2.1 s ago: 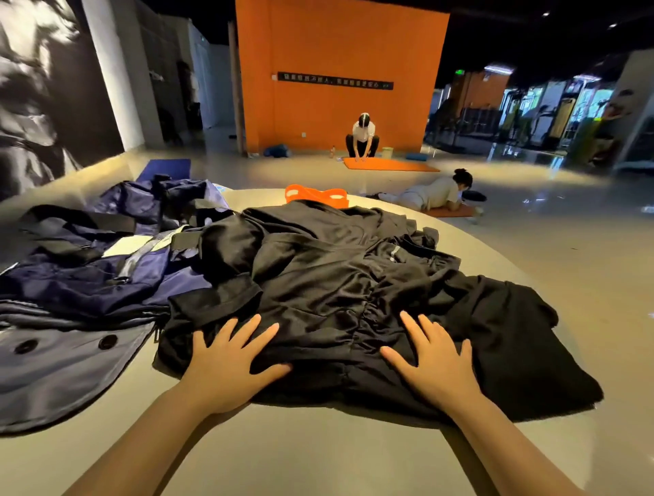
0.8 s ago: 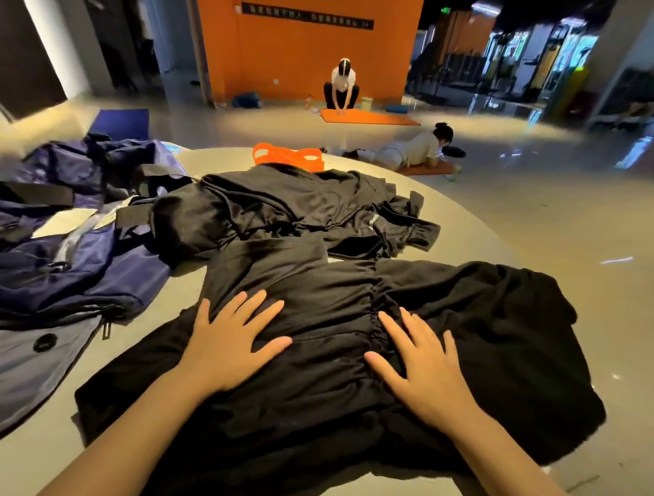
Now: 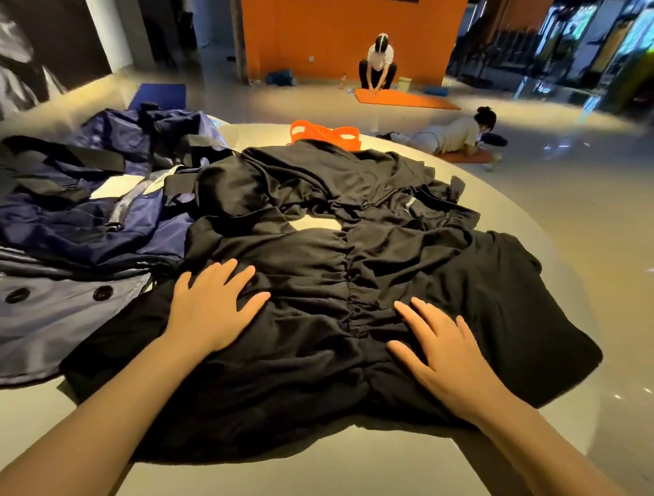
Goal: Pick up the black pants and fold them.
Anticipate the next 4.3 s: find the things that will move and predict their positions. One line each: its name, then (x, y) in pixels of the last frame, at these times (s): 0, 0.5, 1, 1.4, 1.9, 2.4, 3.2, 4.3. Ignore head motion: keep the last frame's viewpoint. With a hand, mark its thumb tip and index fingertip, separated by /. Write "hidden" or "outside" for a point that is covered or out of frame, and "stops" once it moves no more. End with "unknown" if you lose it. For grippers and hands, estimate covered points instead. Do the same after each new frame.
black athletic shorts: (342, 332) (347, 331) (342, 325) (340, 319) (336, 322) (347, 317) (324, 324) (337, 339)
left hand: (269, 287)/(251, 267) (390, 391)/(395, 351) (384, 384)/(395, 374) (377, 370)/(379, 372) (399, 430)/(409, 395) (370, 368)/(373, 359) (398, 387)/(400, 373) (330, 309)/(345, 308)
right hand: (403, 344)/(396, 297) (446, 374)/(442, 340) (554, 354)/(579, 343) (580, 341)/(580, 342) (523, 369)/(548, 338) (479, 349)/(497, 304) (390, 439)/(377, 391) (416, 422)/(391, 413)

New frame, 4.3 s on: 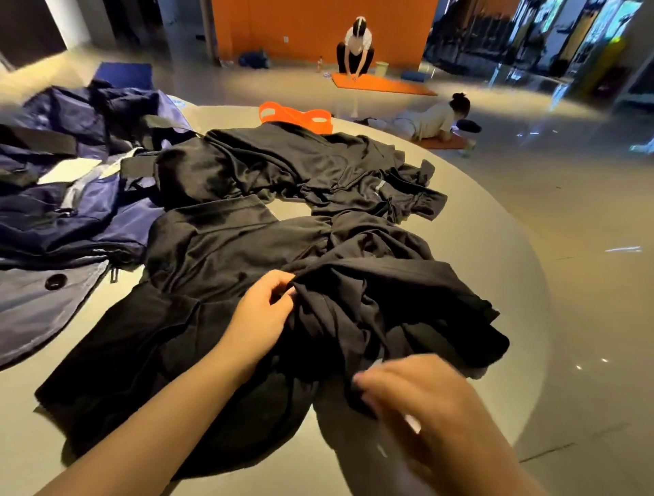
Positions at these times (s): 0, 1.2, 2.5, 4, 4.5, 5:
black athletic shorts: (296, 317) (334, 307) (318, 314) (294, 315) (311, 328) (299, 332)
left hand: (293, 290)/(307, 287) (374, 336)/(339, 274) (289, 315)/(292, 280) (246, 315)/(273, 299) (308, 346)/(296, 311) (195, 358)/(208, 346)
right hand: (366, 388)/(346, 382) (379, 272)/(384, 281) (351, 268)/(357, 273) (332, 248)/(316, 264) (326, 255)/(326, 255) (370, 249)/(366, 253)

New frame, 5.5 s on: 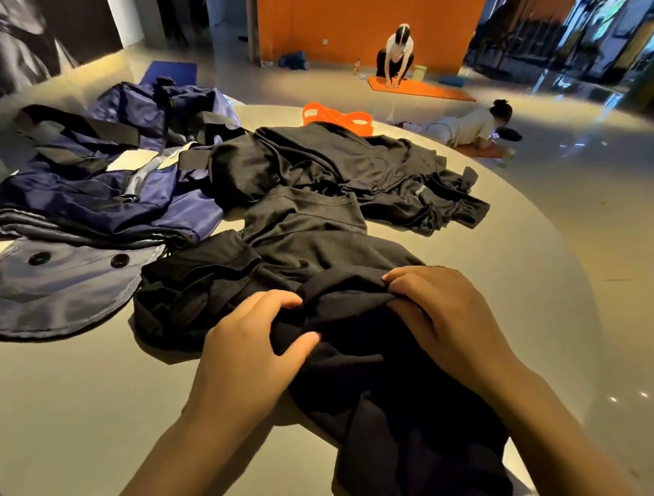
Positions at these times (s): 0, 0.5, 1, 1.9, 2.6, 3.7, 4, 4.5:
black athletic shorts: (347, 332) (343, 322) (352, 334) (358, 335) (369, 289) (382, 292) (376, 304) (373, 294)
left hand: (320, 331)/(308, 305) (275, 292)/(274, 298) (317, 305)/(339, 293) (356, 319)/(393, 282) (406, 187)/(402, 178) (288, 224)/(286, 212) (270, 238)/(274, 227) (264, 244)/(275, 227)
right hand: (388, 297)/(379, 293) (392, 260)/(395, 251) (407, 304)/(404, 302) (422, 318)/(417, 298) (472, 256)/(464, 225) (447, 245)/(436, 232) (424, 253)/(417, 233) (428, 213)/(418, 204)

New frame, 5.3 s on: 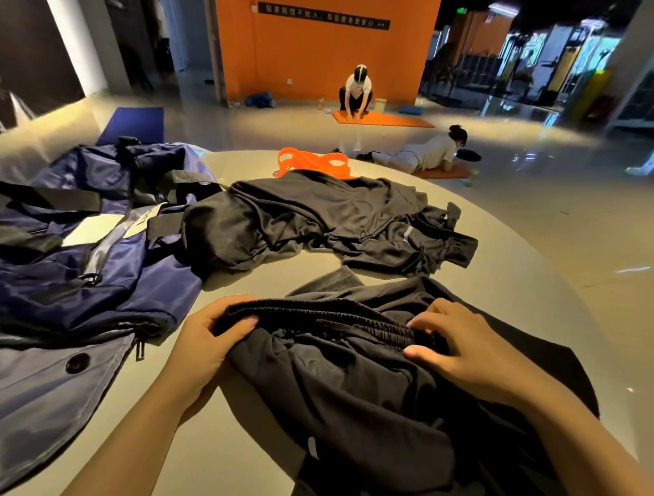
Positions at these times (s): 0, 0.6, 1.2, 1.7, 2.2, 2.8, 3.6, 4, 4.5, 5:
black athletic shorts: (393, 394) (403, 429) (379, 373) (348, 347) (345, 341) (560, 170) outside (449, 310) (359, 366) (357, 329)
left hand: (252, 321)/(261, 301) (258, 324)/(259, 304) (301, 159)/(312, 125) (321, 90)/(346, 51) (280, 108)/(290, 56) outside unknown
right hand: (399, 343)/(395, 320) (437, 356)/(452, 367) (509, 314)/(484, 313) (513, 285)/(506, 293) (465, 300)/(447, 293) outside unknown

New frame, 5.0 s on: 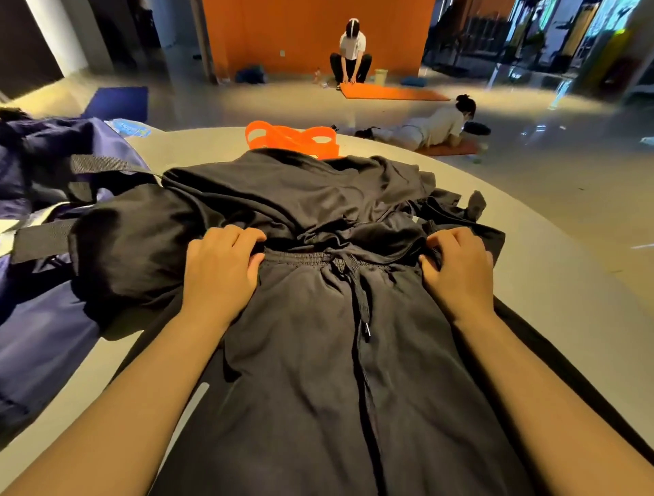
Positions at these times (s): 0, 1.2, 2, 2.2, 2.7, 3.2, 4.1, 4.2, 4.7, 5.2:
black athletic shorts: (342, 378) outside outside outside outside outside outside outside outside outside
left hand: (253, 262)/(253, 243) outside outside/(308, 464) outside/(307, 459) outside outside (354, 473)/outside (345, 426)/(327, 447) outside outside
right hand: (424, 257)/(431, 243) outside/(533, 429) (564, 495)/(544, 442) (568, 492)/(545, 444) outside/(569, 463) outside outside outside outside outside

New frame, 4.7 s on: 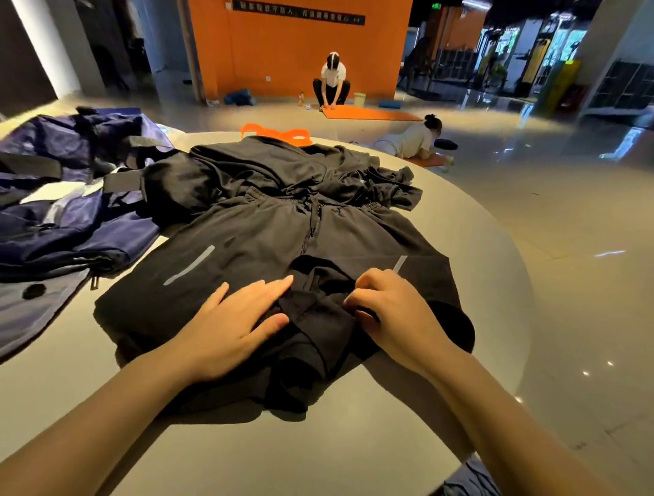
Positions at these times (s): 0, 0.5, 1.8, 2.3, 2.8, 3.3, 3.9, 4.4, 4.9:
black athletic shorts: (296, 286) (286, 288) (284, 299) (293, 298) (301, 305) (326, 322) (345, 325) (360, 297) (353, 291)
left hand: (280, 318)/(297, 278) (255, 327)/(283, 283) (273, 331)/(290, 289) (307, 399)/(314, 399) (295, 401)/(310, 394) (250, 470)/(279, 407) (246, 407)/(265, 399) (270, 259)/(278, 261) (209, 335)/(229, 317)
right hand: (350, 315)/(347, 305) (452, 315)/(451, 299) (378, 356)/(355, 350) (454, 316)/(459, 310) (517, 340)/(526, 320) (446, 305)/(448, 330) (355, 438)/(341, 426) (353, 290)/(354, 283) (376, 381)/(368, 364)

